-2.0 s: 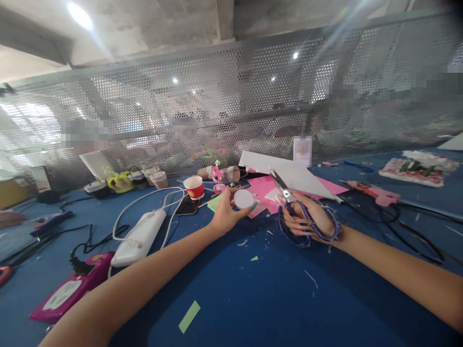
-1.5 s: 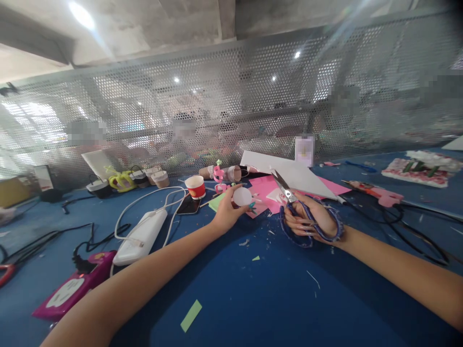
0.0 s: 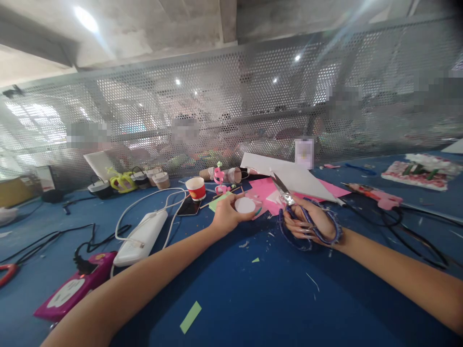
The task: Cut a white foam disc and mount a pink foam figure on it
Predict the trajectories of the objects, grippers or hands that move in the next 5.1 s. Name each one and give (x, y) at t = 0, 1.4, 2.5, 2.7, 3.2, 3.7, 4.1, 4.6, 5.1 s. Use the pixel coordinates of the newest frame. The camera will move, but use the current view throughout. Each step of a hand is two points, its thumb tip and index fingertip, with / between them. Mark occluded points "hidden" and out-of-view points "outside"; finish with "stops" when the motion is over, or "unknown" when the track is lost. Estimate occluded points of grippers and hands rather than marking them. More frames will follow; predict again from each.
white foam disc: (245, 205) (237, 198) (232, 203) (231, 204) (230, 203) (231, 204) (232, 203) (234, 197) (248, 193)
left hand: (258, 212)/(248, 201) (244, 197)/(245, 193) (228, 189)/(235, 192) (229, 190)/(235, 193) (230, 193)/(239, 192) (234, 194)/(235, 196) (235, 195)/(236, 198) (241, 206)/(246, 191) (248, 203)/(253, 197)
right hand: (289, 197)/(291, 220) (289, 197)/(291, 220) (289, 197)/(291, 220) (288, 198)/(292, 220) (288, 198)/(291, 219) (288, 197)/(291, 219) (288, 198)/(291, 219) (289, 198)/(292, 219) (287, 206)/(300, 208)

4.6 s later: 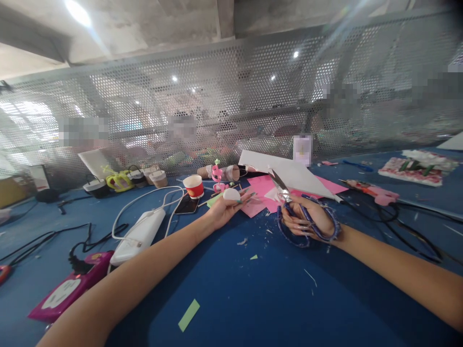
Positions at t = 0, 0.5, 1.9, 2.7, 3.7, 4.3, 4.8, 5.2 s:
white foam disc: (231, 195) (246, 191) (249, 200) (237, 191) (246, 202) (243, 199) (242, 205) (243, 206)
scissors with blue wrapped handles: (290, 200) (299, 198) (285, 200) (286, 199) (284, 200) (283, 201) (274, 213) (274, 213)
left hand: (239, 204)/(243, 189) (246, 200)/(251, 195) (251, 208)/(254, 188) (228, 184)/(242, 184) (251, 211)/(246, 195) (253, 209)/(240, 196) (255, 215)/(239, 199) (257, 215)/(238, 199)
right hand: (286, 195)/(290, 216) (285, 203)/(298, 205) (281, 207)/(290, 211) (280, 206)/(290, 210) (279, 207)/(291, 212) (277, 210)/(288, 213) (274, 220)/(280, 213) (273, 220)/(278, 214)

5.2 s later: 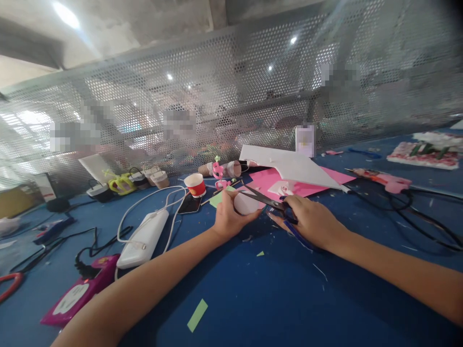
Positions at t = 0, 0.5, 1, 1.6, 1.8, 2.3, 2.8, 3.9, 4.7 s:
white foam disc: (245, 202) (247, 205) (250, 205) (249, 206) (250, 206) (250, 206) (250, 205) (251, 206) (254, 208)
left hand: (261, 211)/(240, 196) (261, 213)/(240, 200) (261, 213)/(246, 202) (260, 213)/(243, 203) (261, 214)/(244, 203) (260, 214)/(244, 204) (260, 214)/(246, 202) (258, 216)/(250, 197) (260, 220)/(252, 200)

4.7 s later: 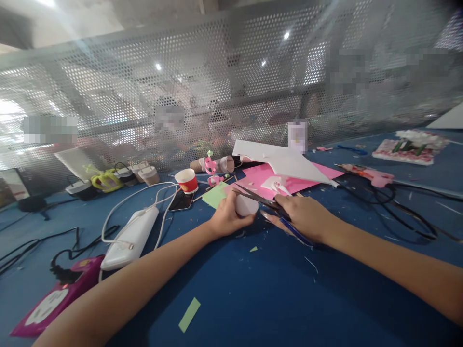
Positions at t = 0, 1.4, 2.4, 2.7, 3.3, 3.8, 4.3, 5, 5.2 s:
white foam disc: (247, 204) (244, 192) (250, 194) stops
scissors with blue wrapped handles: (274, 206) (278, 201) (279, 197) stops
left hand: (253, 216)/(245, 196) (251, 203)/(243, 176) (252, 202)/(252, 187) (253, 202)/(255, 190) (252, 201)/(252, 193) stops
right hand: (269, 215)/(277, 209) (270, 207)/(279, 202) (271, 204)/(282, 200) (273, 205)/(282, 200) (275, 204)/(281, 195) (274, 205)/(281, 194) stops

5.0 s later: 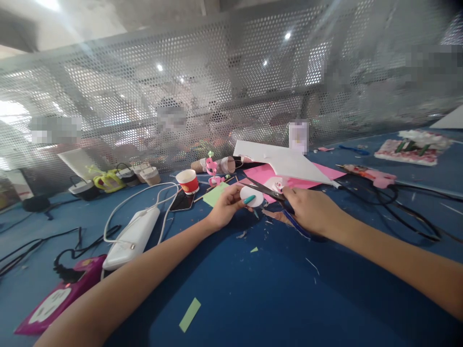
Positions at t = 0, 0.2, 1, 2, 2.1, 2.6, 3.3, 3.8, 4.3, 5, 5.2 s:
right hand: (276, 209)/(282, 194) (274, 209)/(283, 193) (275, 205)/(285, 196) (275, 209)/(280, 197) (275, 210)/(279, 197) (275, 206)/(283, 201) (276, 208)/(282, 198) (275, 208)/(284, 200) stops

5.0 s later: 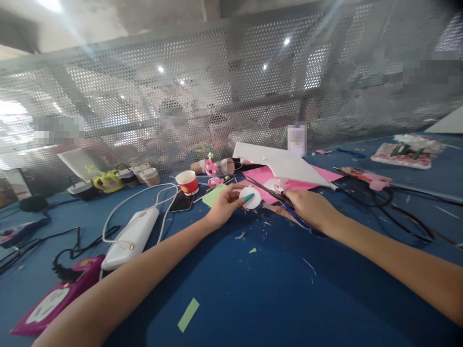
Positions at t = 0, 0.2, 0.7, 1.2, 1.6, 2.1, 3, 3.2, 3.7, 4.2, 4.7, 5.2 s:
right hand: (273, 206)/(284, 204) (274, 208)/(285, 204) (274, 209)/(283, 204) (274, 211)/(281, 205) (274, 212)/(278, 197) (272, 212)/(277, 200) (273, 207)/(282, 200) (274, 210)/(283, 202) (274, 210)/(282, 200) (276, 213)/(280, 200) (275, 213)/(282, 205) (274, 204)/(285, 201)

